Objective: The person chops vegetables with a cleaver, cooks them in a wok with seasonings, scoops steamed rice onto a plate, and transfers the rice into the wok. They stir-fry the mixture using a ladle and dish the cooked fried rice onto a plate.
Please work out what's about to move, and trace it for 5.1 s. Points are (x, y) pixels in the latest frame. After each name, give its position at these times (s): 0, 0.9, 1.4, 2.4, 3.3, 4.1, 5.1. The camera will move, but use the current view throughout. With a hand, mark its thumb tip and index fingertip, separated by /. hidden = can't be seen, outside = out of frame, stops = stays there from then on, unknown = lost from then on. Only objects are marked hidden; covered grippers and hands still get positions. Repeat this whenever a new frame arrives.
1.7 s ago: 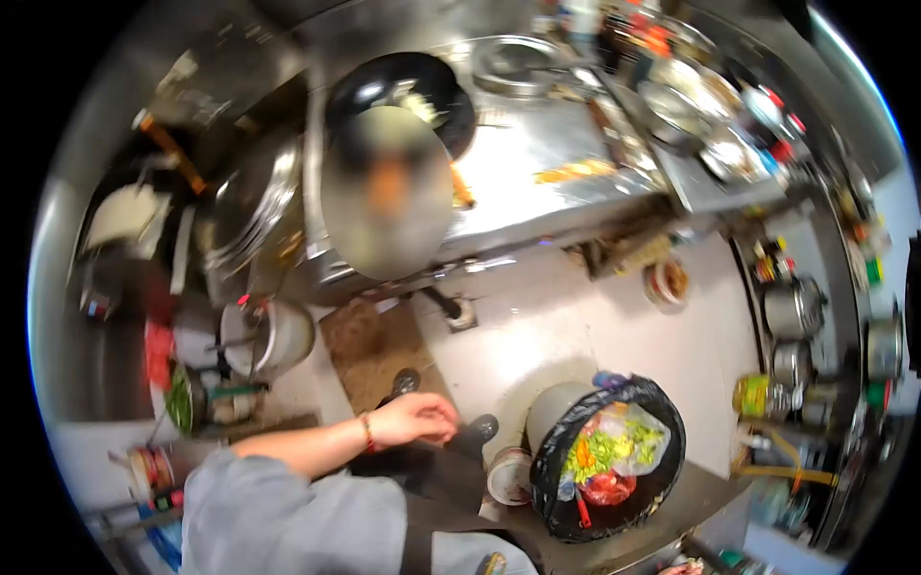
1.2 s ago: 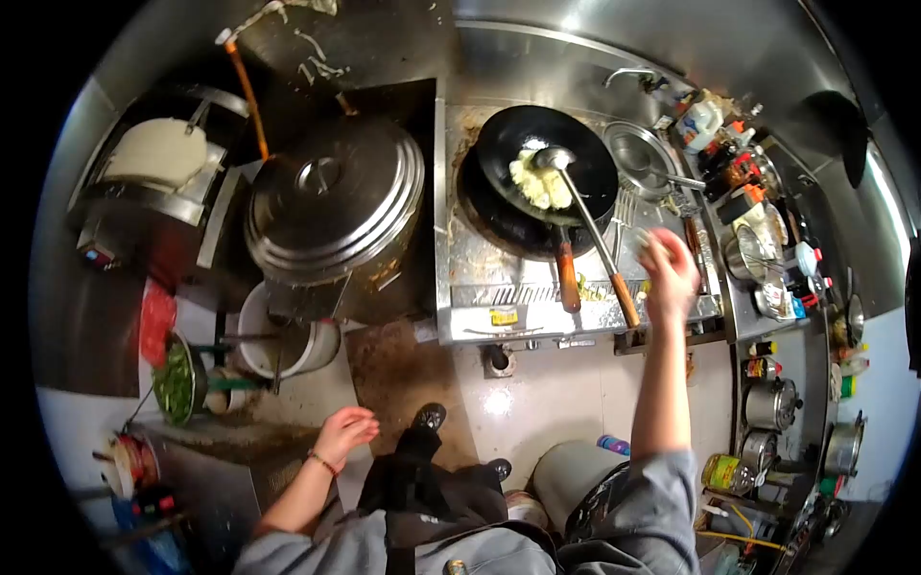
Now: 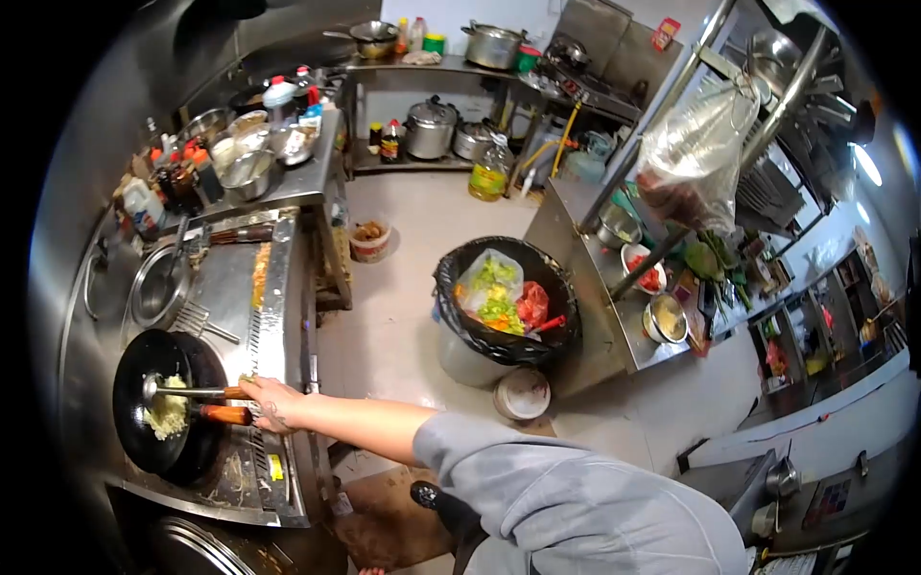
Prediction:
steel cleaver: hidden (622, 165) (622, 165) (642, 190) (646, 184) (633, 206) (641, 169)
left hand: (369, 567)/(361, 565) (402, 241)/(403, 239) (426, 149)/(427, 151) (539, 123)/(540, 127) (662, 185)/(662, 191) (652, 187)/(659, 194) (652, 179)/(656, 185)
right hand: (264, 422)/(242, 381) (514, 292)/(518, 298) (493, 223)/(494, 222) (626, 182)/(628, 195) (616, 163)/(619, 167) (608, 183)/(609, 187) (615, 163)/(617, 168)

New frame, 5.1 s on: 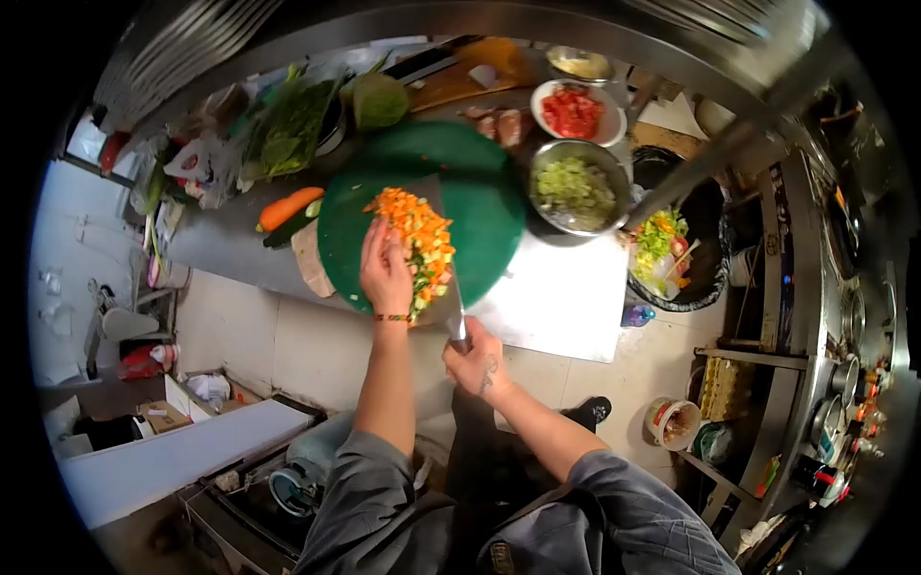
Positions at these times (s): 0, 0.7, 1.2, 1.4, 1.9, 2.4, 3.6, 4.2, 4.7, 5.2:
steel cleaver: (435, 259) (866, 344) (895, 253) (881, 242) (894, 241) (893, 263) (603, 257) (406, 177) (291, 254) (553, 154)
pile of diced carrot, cucumber and ham: (417, 244) (783, 250) (873, 241) (863, 239) (854, 223) stops
left hand: (394, 234)/(387, 221) (832, 263)/(825, 247) (883, 222)/(882, 223) (881, 221)/(878, 216) (871, 224)/(870, 217) (875, 219)/(869, 209) (392, 269)/(347, 279) (401, 210)/(385, 191) (305, 243)/(310, 230) (394, 344)/(398, 331)
right hand: (450, 346)/(451, 330) (813, 364)/(814, 350) (884, 264)/(884, 265) (874, 254)/(874, 255) (886, 263)/(886, 262) (889, 283)/(886, 281) (615, 335)/(613, 328) (484, 262)/(487, 255) (442, 326)/(436, 304) (515, 286)/(510, 273)

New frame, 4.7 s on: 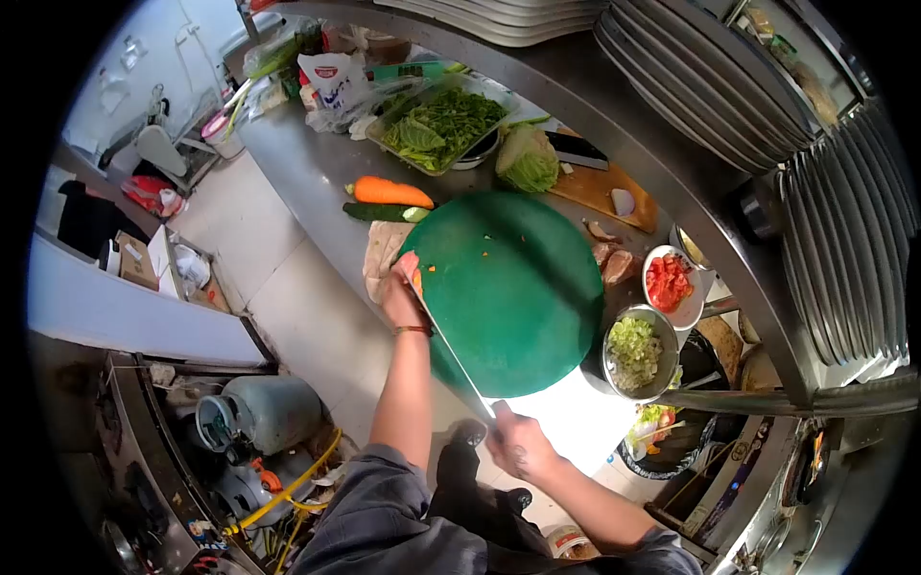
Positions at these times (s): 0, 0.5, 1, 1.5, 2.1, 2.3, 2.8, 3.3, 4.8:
steel ladle with wooden handle: (818, 455) (818, 455) (818, 455) (822, 455) (817, 483) (818, 477) (808, 482) (810, 491) outside
steel cleaver: (448, 342) (688, 419) (743, 485) hidden hidden hidden hidden hidden hidden
left hand: (401, 265)/(410, 254) (431, 409)/(444, 402) (716, 495)/(722, 496) (787, 429)/(790, 431) (839, 447)/(842, 448) (806, 456)/(809, 457) (764, 421)/(752, 418) (826, 417)/(819, 419) (778, 573)/(776, 573)
right hand: (494, 430)/(499, 411) (565, 431)/(564, 416) (756, 507)/(757, 501) (824, 437)/(814, 444) (818, 484)/(815, 484) (814, 495)/(809, 496) (811, 501)/(807, 504) (813, 498)/(807, 499) outside

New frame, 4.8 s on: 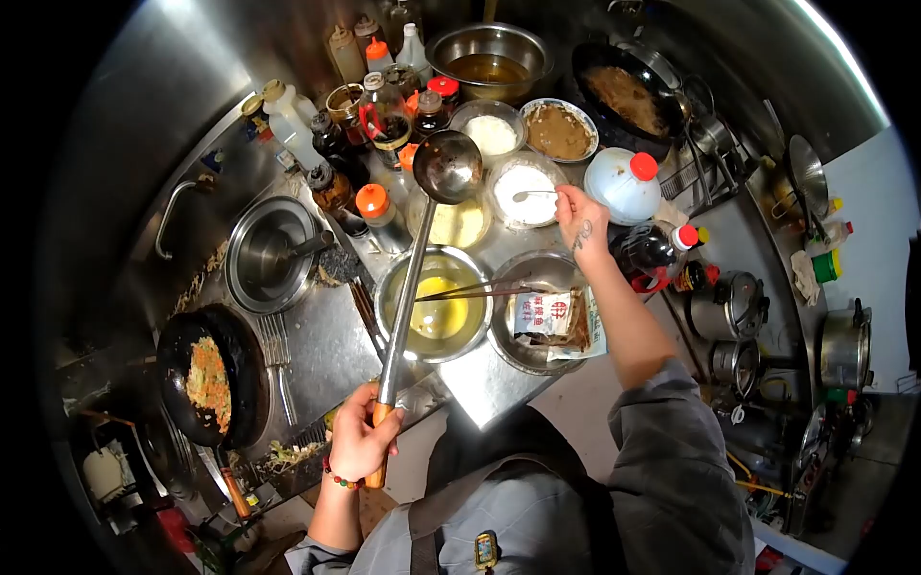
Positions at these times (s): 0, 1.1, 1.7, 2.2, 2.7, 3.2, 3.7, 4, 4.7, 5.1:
steel ladle with wooden handle: (412, 280) (378, 288) (412, 279) (420, 252) (420, 249) (234, 383) (204, 463) (199, 473) (192, 425) (210, 425)
small metal seasoning spoon: (535, 194) (477, 235) (531, 198) (553, 132) (551, 134) hidden hidden hidden hidden hidden
left hand: (400, 414)/(395, 398) (374, 416)/(367, 400) (386, 416)/(384, 403) (396, 413)/(393, 401) (401, 400)/(400, 390) (343, 475)/(356, 452) (238, 514)/(226, 508) (231, 495)/(234, 486) (236, 518)/(237, 517) (317, 540)/(320, 530)
right hand: (561, 197)/(559, 192) (512, 217)/(502, 219) (559, 206)/(554, 203) (551, 146)/(550, 150) (559, 157)/(561, 150) (483, 301)/(480, 285) (270, 472)/(266, 456) (265, 482)/(252, 468) (247, 449)/(247, 430) (260, 438)/(249, 422)

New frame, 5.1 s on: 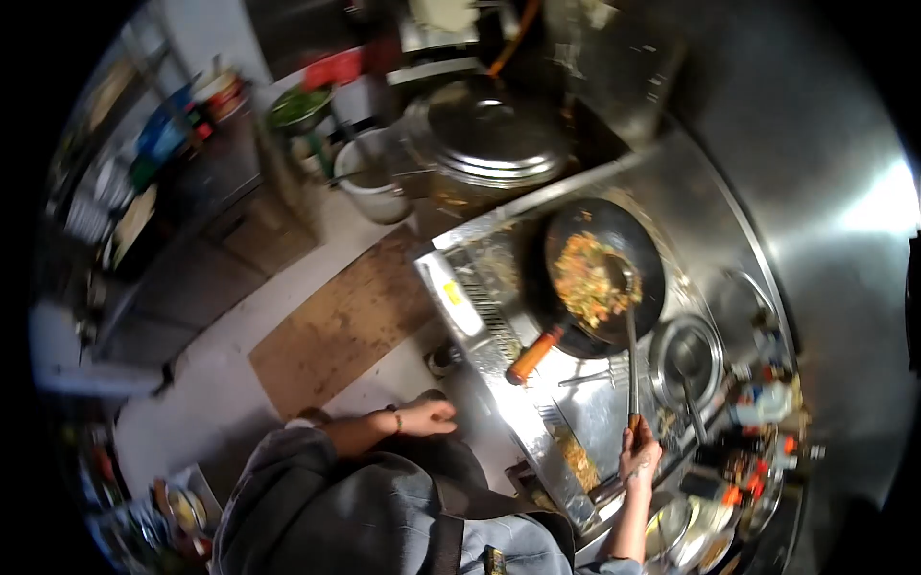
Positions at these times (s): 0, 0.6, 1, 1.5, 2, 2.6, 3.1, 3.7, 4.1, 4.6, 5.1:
white plate with blue rim: hidden hidden hidden hidden hidden hidden (60, 321) (71, 383) (68, 395) (57, 359) (52, 351)
white plastic rice scoop: hidden hidden (89, 290) (89, 290) (89, 290) (89, 290) (95, 289) (59, 256) hidden hidden (60, 241)

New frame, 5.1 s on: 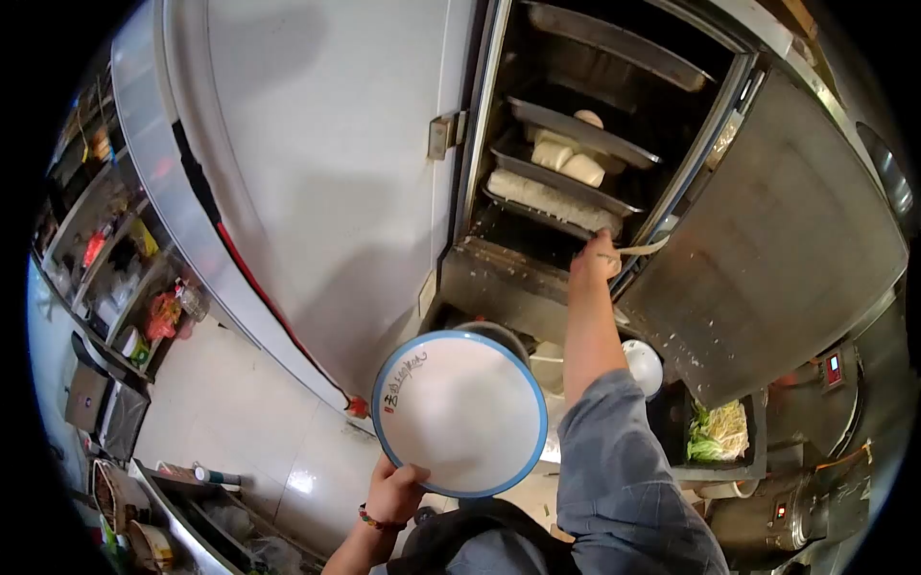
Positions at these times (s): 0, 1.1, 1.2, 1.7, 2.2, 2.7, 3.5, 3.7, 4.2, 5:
white plate with blue rim: (459, 414) (483, 341) (483, 341) (480, 342) (480, 328) (487, 299) (474, 289) (474, 287) (471, 303) (476, 313)
white plastic rice scoop: (639, 249) (518, 198) (529, 200) (587, 221) (584, 242) (586, 218) (533, 233) (504, 231) (537, 239) (514, 213)
metal tray of steamed rice: (551, 204) (533, 228) stops
left hand: (423, 474)/(421, 439) (441, 403)/(443, 366) (440, 402)/(443, 363) (438, 398)/(440, 355) (449, 373)/(450, 333) (453, 328)/(458, 289) (441, 313)/(447, 278) (445, 311)/(450, 280) (432, 336)/(439, 300) (431, 352)/(435, 318)
right hand: (602, 235)/(597, 242) (545, 205)/(540, 202) (543, 209)/(544, 213) (617, 242)/(605, 228) (572, 266)/(571, 276) (582, 243)/(584, 242) (536, 232)/(534, 236) (524, 248)/(519, 244) (540, 237)/(535, 236) (528, 218)/(529, 217)

